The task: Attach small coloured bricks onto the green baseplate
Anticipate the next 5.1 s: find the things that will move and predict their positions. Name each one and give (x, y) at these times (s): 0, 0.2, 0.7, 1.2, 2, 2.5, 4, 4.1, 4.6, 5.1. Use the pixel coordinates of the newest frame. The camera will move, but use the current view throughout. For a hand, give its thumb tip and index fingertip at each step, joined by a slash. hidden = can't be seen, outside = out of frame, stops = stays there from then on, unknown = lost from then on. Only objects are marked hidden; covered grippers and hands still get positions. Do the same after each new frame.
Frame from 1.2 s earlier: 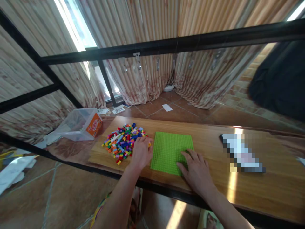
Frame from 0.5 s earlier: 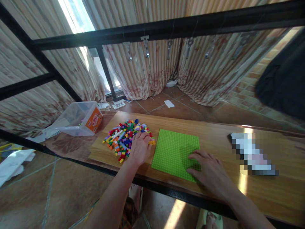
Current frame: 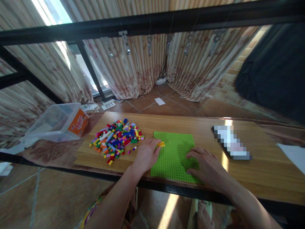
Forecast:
yellow rectangular brick: (161, 144) (167, 143) (172, 145) (169, 140) (168, 140) (166, 140) (164, 143) (164, 143) (164, 143) hidden
left hand: (160, 147)/(161, 144) (166, 145)/(168, 143) (167, 140)/(169, 145) (158, 141)/(161, 138) (159, 145)/(162, 138) (159, 145)/(163, 139) (161, 146)/(164, 140) (161, 146)/(164, 140) (161, 148)/(165, 141) (162, 153)/(163, 143)
right hand: (191, 169)/(186, 159) (186, 158)/(186, 153) (173, 147)/(168, 144) (171, 143)/(169, 141) (170, 142)/(169, 141) (169, 142)/(166, 140) (167, 145)/(164, 144) stops

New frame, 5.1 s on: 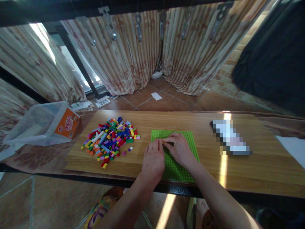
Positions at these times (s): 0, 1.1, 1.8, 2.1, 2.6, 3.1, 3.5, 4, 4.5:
left hand: (159, 152)/(160, 141) (156, 147)/(157, 137) (128, 138)/(131, 134) (129, 142)/(133, 136) (139, 140)/(141, 134) (93, 138)/(98, 134) (93, 143)/(98, 138) (115, 132)/(119, 126) (121, 130)/(120, 129)
right hand: (164, 143)/(160, 143) (168, 149)/(169, 139) (174, 151)/(172, 142) stops

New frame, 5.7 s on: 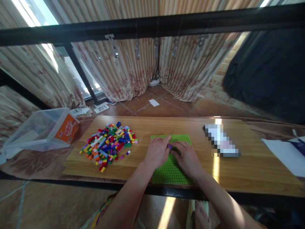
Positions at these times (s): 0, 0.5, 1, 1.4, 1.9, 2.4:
left hand: (169, 148)/(172, 138) (162, 148)/(167, 137) (164, 147)/(168, 142) (168, 147)/(169, 148) (167, 152)/(169, 147) (167, 152)/(168, 147)

